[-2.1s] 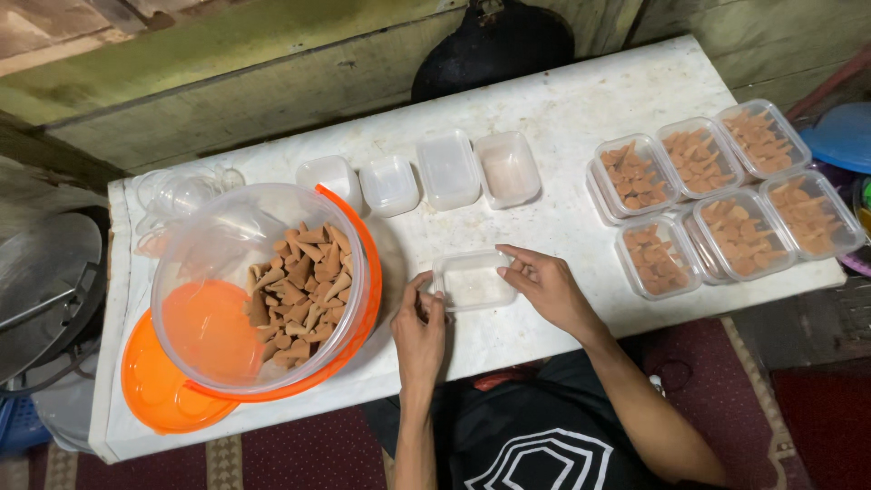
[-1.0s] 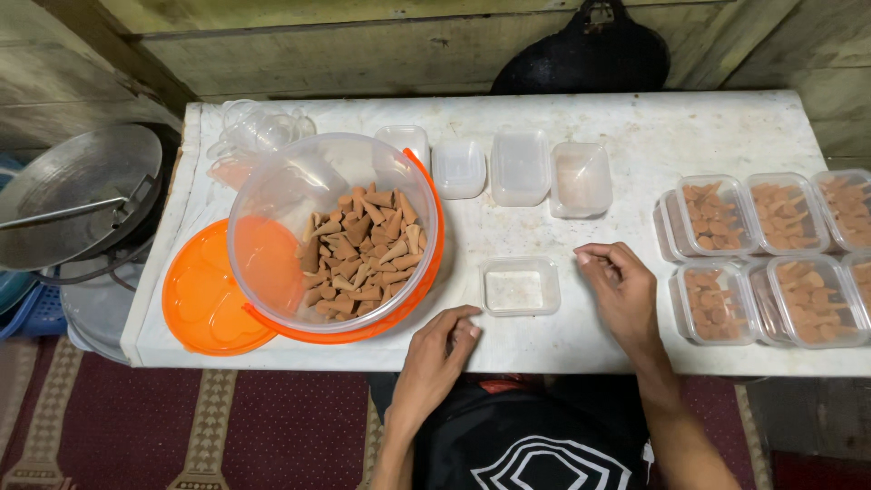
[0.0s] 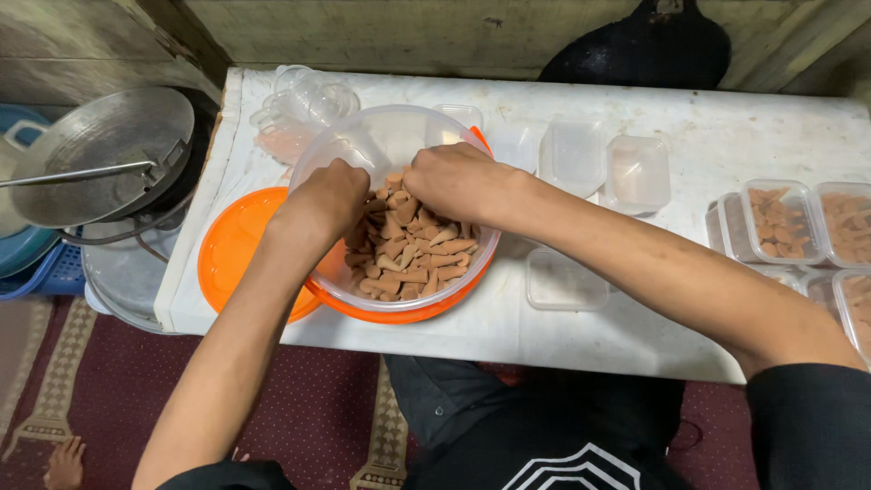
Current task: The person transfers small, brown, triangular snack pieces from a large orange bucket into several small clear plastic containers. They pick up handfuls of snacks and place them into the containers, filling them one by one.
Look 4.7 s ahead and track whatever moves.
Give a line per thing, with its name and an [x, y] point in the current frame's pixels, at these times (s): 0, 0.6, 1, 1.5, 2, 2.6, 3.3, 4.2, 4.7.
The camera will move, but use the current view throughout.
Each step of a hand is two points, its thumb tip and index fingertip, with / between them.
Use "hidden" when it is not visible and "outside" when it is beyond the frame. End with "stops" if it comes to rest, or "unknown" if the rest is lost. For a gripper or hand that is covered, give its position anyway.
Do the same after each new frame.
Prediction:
left hand: [339, 211]/[347, 201] [349, 202]/[355, 196] [331, 213]/[339, 204] [319, 228]/[330, 220] [472, 238]/[464, 244] [549, 269]/[554, 268] [543, 268]/[544, 266] [539, 266]/[547, 262] [558, 276]/[556, 273]
right hand: [435, 194]/[442, 200] [417, 178]/[424, 182] [409, 179]/[415, 186] [413, 202]/[418, 197] [559, 220]/[552, 212] [596, 268]/[590, 265] [570, 264]/[572, 273] [574, 263]/[572, 266] [597, 266]/[591, 260]

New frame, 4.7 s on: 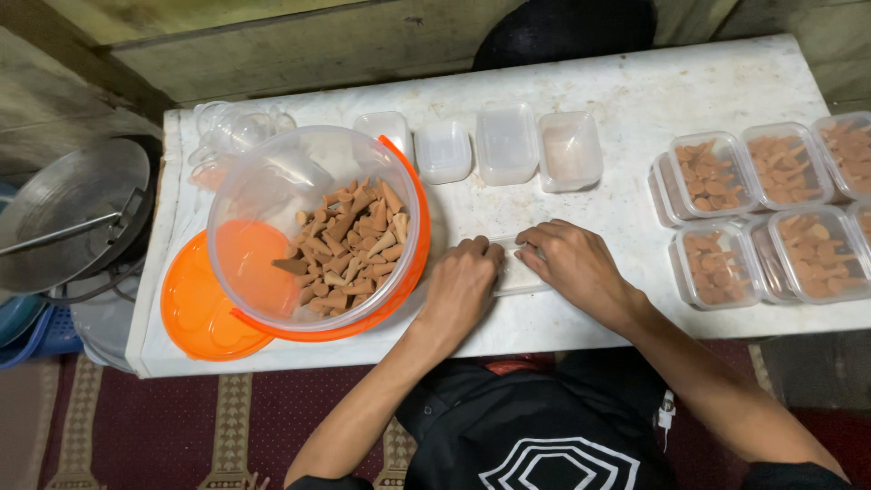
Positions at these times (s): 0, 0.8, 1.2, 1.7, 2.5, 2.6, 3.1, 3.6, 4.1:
brown cone-shaped snack piece: hidden hidden hidden hidden [413, 208] [452, 206] [550, 248] [531, 251] hidden
brown cone-shaped snack piece: hidden hidden hidden hidden [349, 232] [383, 234] [521, 258] hidden hidden
left hand: [496, 266]/[494, 264] [280, 251]/[297, 250] [303, 247]/[315, 236] [293, 251]/[298, 238] [343, 241]/[354, 233] [372, 244]/[384, 228] [513, 258]/[521, 255] [516, 251]/[516, 250] [508, 250]/[514, 242]
right hand: [528, 250]/[523, 245] [370, 218]/[370, 215] [375, 207]/[377, 210] [367, 200]/[376, 206] [406, 219]/[393, 205] [448, 216]/[433, 213] [561, 246]/[557, 243] [538, 254]/[536, 251] [534, 249]/[539, 255]

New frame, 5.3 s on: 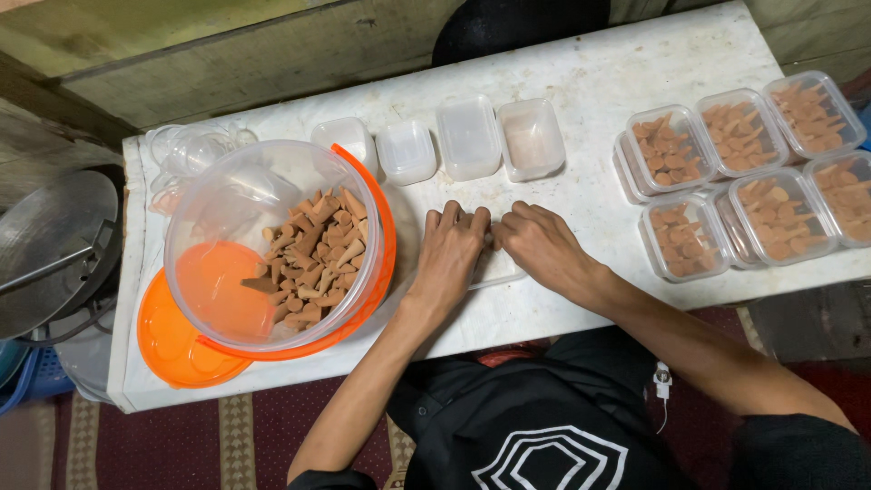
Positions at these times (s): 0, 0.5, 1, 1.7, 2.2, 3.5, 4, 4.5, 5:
brown cone-shaped snack piece: hidden hidden hidden hidden hidden hidden [341, 219] [469, 233] [466, 250]
left hand: [477, 242]/[482, 233] [476, 249]/[474, 240] [429, 307]/[424, 294] [269, 273]/[271, 263] [269, 271]/[275, 259] [262, 257]/[271, 252] [241, 206]/[241, 186] [419, 274]/[433, 258] [451, 270]/[453, 270]
right hand: [504, 236]/[512, 242] [502, 234]/[511, 241] [463, 187]/[469, 182] [304, 266]/[307, 257] [319, 263]/[332, 243] [340, 237]/[314, 224] [358, 227]/[346, 205] [486, 234]/[478, 219] [484, 261]/[479, 255]

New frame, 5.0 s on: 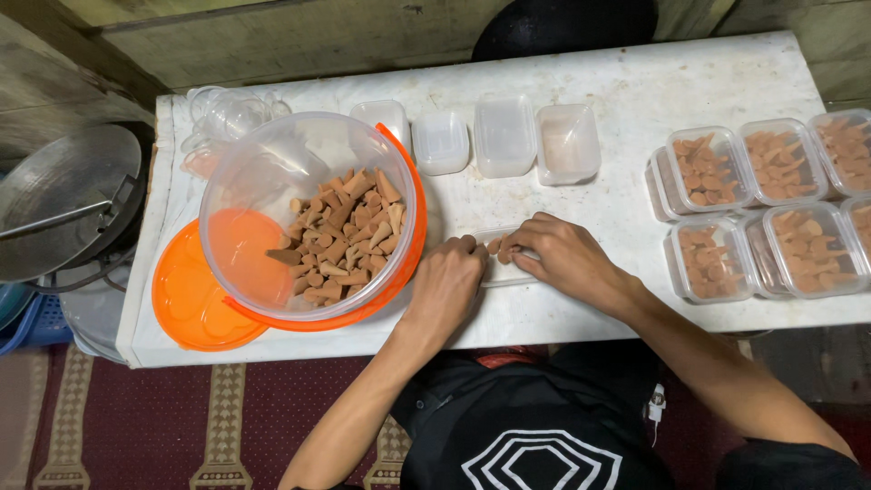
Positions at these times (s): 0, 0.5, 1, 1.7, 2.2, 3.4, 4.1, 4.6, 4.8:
left hand: [477, 264]/[479, 264] [479, 262]/[482, 262] [479, 261]/[481, 257] [476, 262]/[480, 254] [498, 272]/[497, 264] [301, 213]/[298, 210] [283, 231]/[275, 240] [315, 231]/[317, 232] [333, 222]/[340, 218]
right hand: [513, 259]/[509, 252] [506, 257]/[504, 256] [502, 255]/[503, 256] [510, 258]/[503, 250] [525, 250]/[524, 243] [361, 233]/[366, 224] [355, 229]/[364, 217] [377, 199]/[377, 204] [388, 188]/[383, 190]

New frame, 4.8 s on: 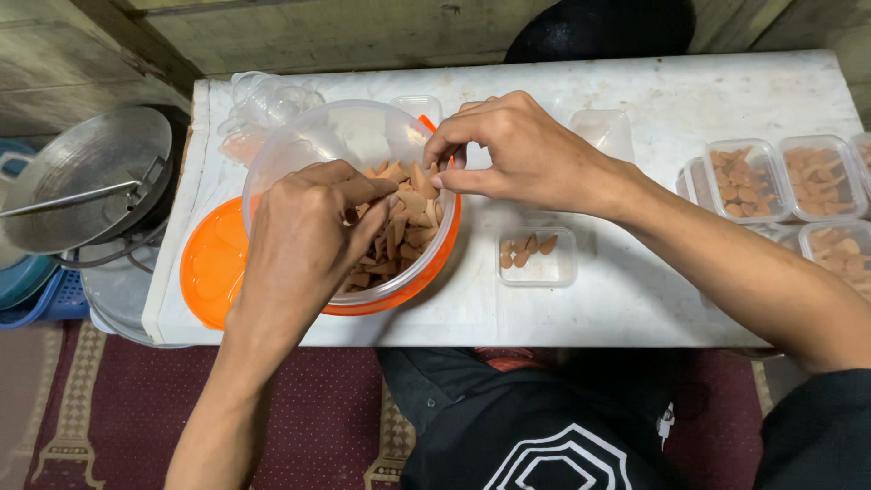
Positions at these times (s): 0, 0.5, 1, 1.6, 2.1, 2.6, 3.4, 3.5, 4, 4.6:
brown cone-shaped snack piece: [430, 182] [556, 220] [558, 248] [549, 255] stops
brown cone-shaped snack piece: [389, 201] [540, 245] hidden hidden hidden hidden hidden hidden hidden [532, 259]
left hand: [386, 204]/[392, 201] [524, 246]/[523, 242] [541, 247]/[536, 254] [540, 250]/[530, 253] [542, 252]/[532, 249] [536, 254]/[530, 253] [531, 259]/[531, 252] [532, 258]/[532, 252] [531, 258]/[532, 251] [332, 221]/[354, 223]
right hand: [442, 174]/[437, 176] [578, 216]/[568, 206] [573, 253]/[572, 251] [559, 258]/[562, 261] [559, 262]/[557, 254] [559, 261]/[562, 264] [561, 265]/[562, 261] [562, 265]/[561, 261] [569, 251]/[566, 246] [476, 189]/[474, 186]

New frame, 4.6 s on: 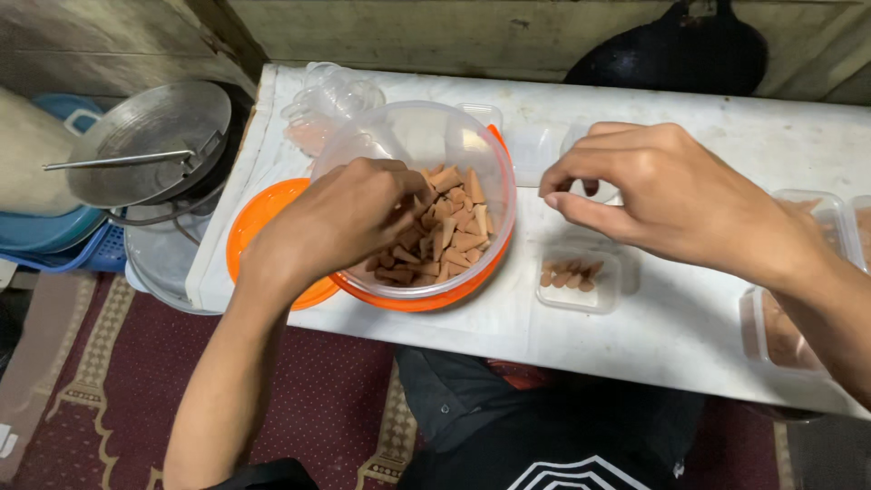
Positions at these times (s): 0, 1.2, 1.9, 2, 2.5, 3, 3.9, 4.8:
brown cone-shaped snack piece: hidden hidden hidden hidden hidden hidden [549, 198] [588, 281]
brown cone-shaped snack piece: hidden hidden hidden hidden hidden hidden [504, 213] [559, 273]
left hand: [401, 213]/[419, 217] [390, 219]/[398, 210] [391, 224]/[402, 216] [393, 222]/[402, 217] [398, 219]/[396, 212] [383, 199]/[380, 200] [494, 205]/[500, 200] [546, 276]/[553, 281]
right hand: [555, 201]/[550, 198] [460, 204]/[458, 198] [443, 197]/[446, 189] [450, 192]/[451, 183] [469, 205]/[469, 205] [470, 179]/[475, 189] [573, 189]/[572, 183] [608, 286]/[601, 283]

